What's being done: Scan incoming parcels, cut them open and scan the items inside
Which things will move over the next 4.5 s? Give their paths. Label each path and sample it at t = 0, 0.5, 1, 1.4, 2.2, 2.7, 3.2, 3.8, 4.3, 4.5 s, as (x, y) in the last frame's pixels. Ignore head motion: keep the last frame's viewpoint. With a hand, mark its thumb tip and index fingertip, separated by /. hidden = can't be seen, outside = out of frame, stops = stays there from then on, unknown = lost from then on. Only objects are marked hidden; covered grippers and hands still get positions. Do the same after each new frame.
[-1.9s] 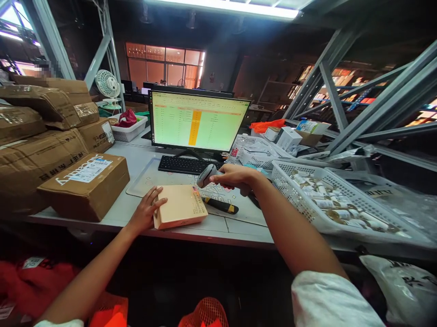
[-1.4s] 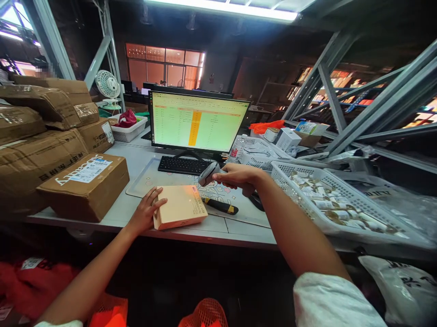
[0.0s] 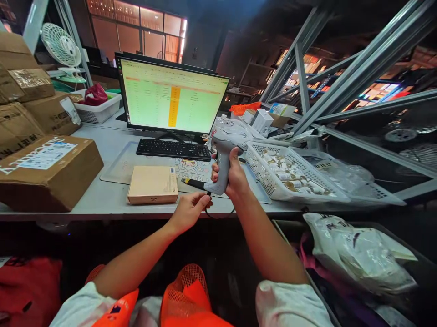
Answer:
gray handheld barcode scanner: (224, 153) (222, 171) (212, 163) (206, 159) (196, 162) (195, 160) (195, 156) (185, 158) stops
left hand: (212, 196)/(212, 202) (208, 210)/(207, 220) (204, 217)/(205, 212) (133, 185)/(134, 176) (133, 185)/(132, 173) (134, 185)/(132, 173) (133, 185)/(132, 173) (133, 185)/(132, 173) (133, 185)/(131, 173) (138, 195)/(131, 172)
right hand: (239, 142)/(213, 156) (235, 164)/(208, 171) unknown

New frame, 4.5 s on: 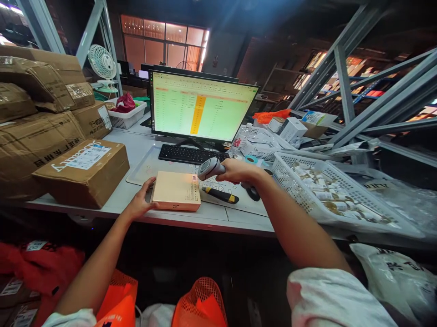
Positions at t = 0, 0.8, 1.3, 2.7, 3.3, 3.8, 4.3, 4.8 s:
small beige product box: (176, 190) (175, 185) (168, 185) (170, 186) (178, 193) stops
gray handheld barcode scanner: (213, 168) (227, 182) (233, 188) stops
black computer mouse: (253, 193) (253, 193) (250, 186) (250, 181) (249, 183) (253, 182) (250, 182) (249, 182)
left hand: (161, 202)/(155, 178) (166, 180)/(159, 173) (163, 174)/(164, 170) (165, 174)/(165, 170) (175, 175)/(174, 173) (174, 154)/(174, 151) (179, 162)/(177, 154) unknown
right hand: (217, 180)/(222, 180) (227, 188)/(231, 180) (252, 186)/(255, 178) (250, 184)/(253, 176) (249, 185)/(249, 178) stops

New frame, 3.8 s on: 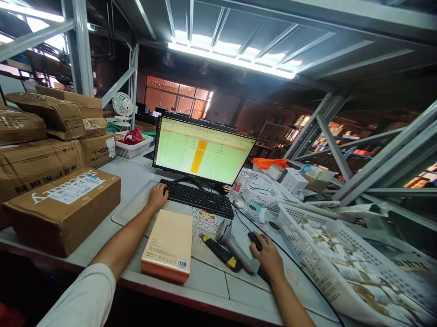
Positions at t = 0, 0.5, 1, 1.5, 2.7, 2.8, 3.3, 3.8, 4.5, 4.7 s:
left hand: (170, 191)/(170, 188) (173, 200)/(173, 190) unknown

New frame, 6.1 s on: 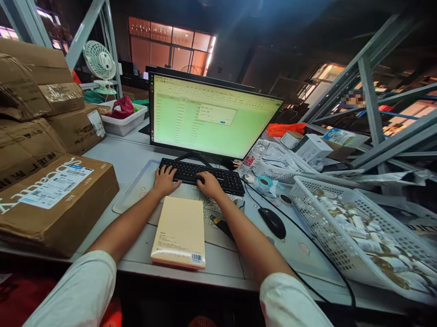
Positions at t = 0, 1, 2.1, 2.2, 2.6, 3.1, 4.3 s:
right hand: (198, 181)/(195, 175) (183, 173)/(182, 171) (233, 179)/(228, 174) (256, 192)/(251, 187) (269, 222)/(272, 212) (268, 222)/(266, 209) (269, 222)/(266, 211)

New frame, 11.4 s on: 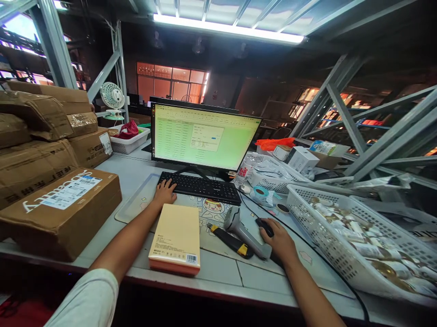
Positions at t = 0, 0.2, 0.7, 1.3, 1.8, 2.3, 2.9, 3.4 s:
left hand: (175, 194)/(176, 184) (175, 194)/(176, 184) (174, 194)/(176, 184) (175, 194)/(176, 184) (175, 194)/(175, 184) (176, 193)/(177, 184) (177, 192)/(178, 184) (178, 204)/(171, 196)

